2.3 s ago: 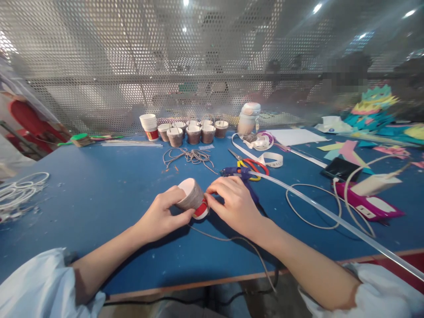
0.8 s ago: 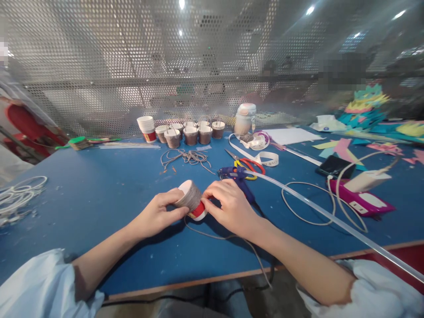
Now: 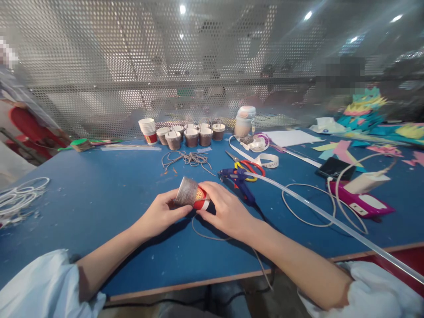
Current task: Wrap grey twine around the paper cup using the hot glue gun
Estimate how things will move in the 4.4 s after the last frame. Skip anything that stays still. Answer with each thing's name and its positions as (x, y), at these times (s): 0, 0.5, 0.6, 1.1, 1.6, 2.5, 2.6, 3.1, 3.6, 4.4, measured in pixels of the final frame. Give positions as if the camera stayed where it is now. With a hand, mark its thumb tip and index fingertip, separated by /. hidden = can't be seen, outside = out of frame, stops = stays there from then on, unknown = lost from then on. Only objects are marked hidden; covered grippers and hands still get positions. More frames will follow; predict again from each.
red paper cup partly wrapped in twine: (193, 195) (188, 191) (187, 191) (189, 194) (186, 190) (170, 177) (168, 177) (167, 177) (166, 178) (178, 185)
length of grey twine: (224, 239) (224, 239) (223, 240) (223, 240) (218, 239) (206, 228) (213, 228) (213, 224) (212, 223) (215, 228)
left hand: (193, 207)/(196, 198) (190, 202)/(191, 197) (189, 200)/(190, 196) (189, 201)/(192, 196) (188, 198)/(188, 193) (172, 180)/(172, 174) (170, 180)/(171, 174) (169, 180)/(169, 174) (167, 180)/(168, 173) (180, 188)/(181, 182)
right hand: (200, 208)/(196, 187) (206, 201)/(203, 188) (209, 199)/(205, 191) (209, 196)/(207, 199) (201, 215)/(204, 219) (246, 193)/(259, 199) (247, 188)/(261, 194) (239, 188)/(239, 183) (251, 173)/(264, 179) (248, 185)/(241, 179)

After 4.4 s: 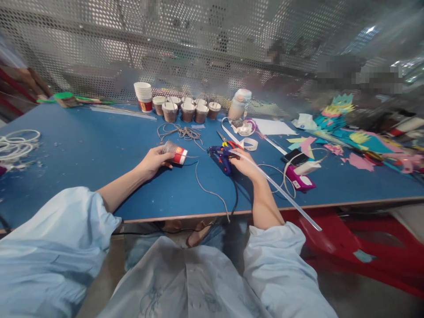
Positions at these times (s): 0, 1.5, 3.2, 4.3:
red paper cup partly wrapped in twine: (175, 154) (171, 148) (168, 135) (177, 148)
length of grey twine: (201, 187) (203, 179) (115, 162) (120, 164)
blue hot glue gun with long glue stick: (222, 155) (280, 99) (229, 139) (207, 164)
left hand: (177, 156)/(177, 151) (174, 155)/(174, 152) (172, 140)/(170, 137) (180, 158)/(180, 157)
right hand: (231, 161)/(227, 155) (266, 108)/(265, 107) (221, 142)/(220, 146) (201, 166)/(205, 167)

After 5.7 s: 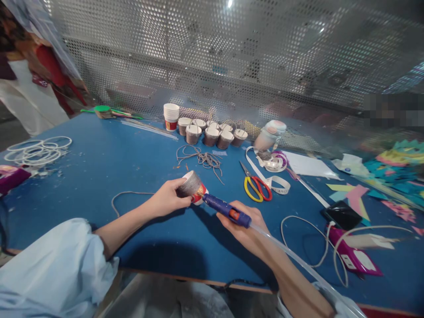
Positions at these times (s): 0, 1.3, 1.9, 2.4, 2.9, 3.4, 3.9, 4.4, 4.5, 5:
blue hot glue gun with long glue stick: (227, 210) (236, 207) (239, 204) (241, 203) (240, 204) (227, 214) (246, 189) (247, 179) (247, 179) (245, 182)
left hand: (192, 199)/(196, 194) (189, 205)/(197, 198) (188, 206)/(195, 201) (188, 208)/(194, 203) (189, 207)/(195, 202) (192, 204)/(197, 199) (190, 193)/(193, 187) stops
right hand: (220, 213)/(225, 217) (227, 210)/(239, 218) (229, 208)/(238, 216) (231, 209)/(239, 217) (230, 209)/(239, 219) (219, 218)/(228, 226) (237, 192)/(237, 202) (241, 179)/(241, 179) (242, 181)/(243, 181) (224, 207)/(227, 208)

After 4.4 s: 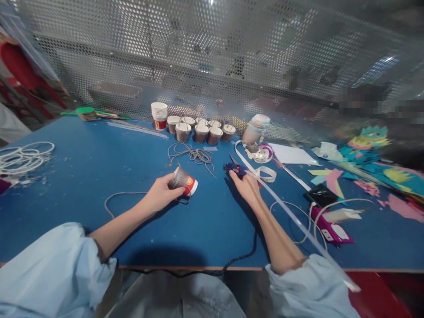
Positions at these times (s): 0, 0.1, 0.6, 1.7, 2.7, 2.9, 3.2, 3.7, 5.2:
red paper cup partly wrapped in twine: (184, 182) (182, 181) (185, 181) (184, 187) (186, 190) (186, 190) (187, 191) (189, 192) (191, 192)
length of grey twine: (123, 193) (122, 193) (123, 193) (183, 184) (186, 188) (186, 188) (186, 188) (187, 188) (190, 189)
left hand: (186, 189)/(187, 184) (185, 188)/(186, 183) (186, 189)/(187, 183) (189, 194)/(187, 193) (188, 199)/(190, 197) (187, 200)/(191, 197) (184, 201)/(191, 198) (184, 200)/(191, 199) (187, 196)/(189, 199)
right hand: (231, 171)/(232, 172) (232, 173)/(234, 174) (217, 198)/(220, 199) (195, 193)/(191, 193) (197, 191)/(194, 194) (197, 191)/(194, 194) (198, 190)/(195, 193) stops

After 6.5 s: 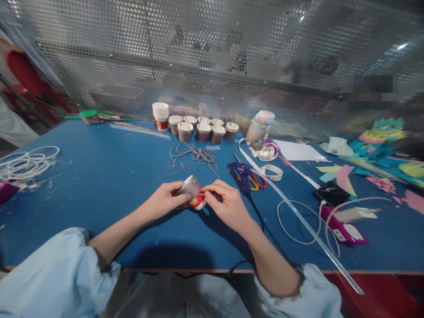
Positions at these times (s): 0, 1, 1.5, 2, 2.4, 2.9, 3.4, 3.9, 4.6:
red paper cup partly wrapped in twine: (193, 193) (193, 192) (194, 195) (195, 202) (194, 201) (194, 198) (193, 197) (193, 195) (196, 191)
left hand: (193, 198)/(192, 198) (191, 204)/(191, 202) (191, 202)/(193, 199) (195, 203)/(195, 201) (194, 207)/(194, 200) (192, 205)/(191, 199) (192, 206)/(191, 199) (190, 206)/(190, 201) (188, 202)/(189, 201)
right hand: (206, 193)/(200, 194) (204, 193)/(202, 196) (204, 193)/(202, 198) (204, 193)/(202, 198) (206, 190)/(204, 196) (206, 191)/(204, 195) (205, 192)/(204, 196) (205, 192)/(203, 196) (211, 184)/(205, 190)

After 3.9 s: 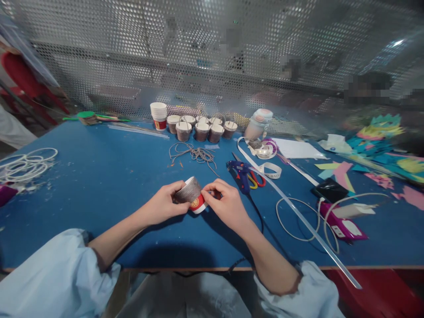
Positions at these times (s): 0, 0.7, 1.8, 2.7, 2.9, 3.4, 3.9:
red paper cup partly wrapped in twine: (192, 194) (195, 190) (187, 181) (188, 179) (188, 179) (189, 180) (191, 182)
length of grey twine: (190, 191) (194, 188) (204, 210) (199, 208) stops
blue hot glue gun with long glue stick: (240, 172) (240, 172) (239, 168) (220, 196) (218, 197) (219, 198) (225, 195)
left hand: (189, 206)/(189, 200) (187, 201)/(188, 200) (187, 193)/(186, 186) (191, 190)/(188, 187) (190, 190)/(188, 188) (190, 191)/(188, 189) (187, 193)/(188, 190)
right hand: (204, 191)/(203, 195) (210, 182)/(204, 189) (235, 172)/(236, 169) (217, 202)/(217, 203) (215, 204)/(215, 205) (217, 204)/(217, 205) (219, 200)/(223, 206)

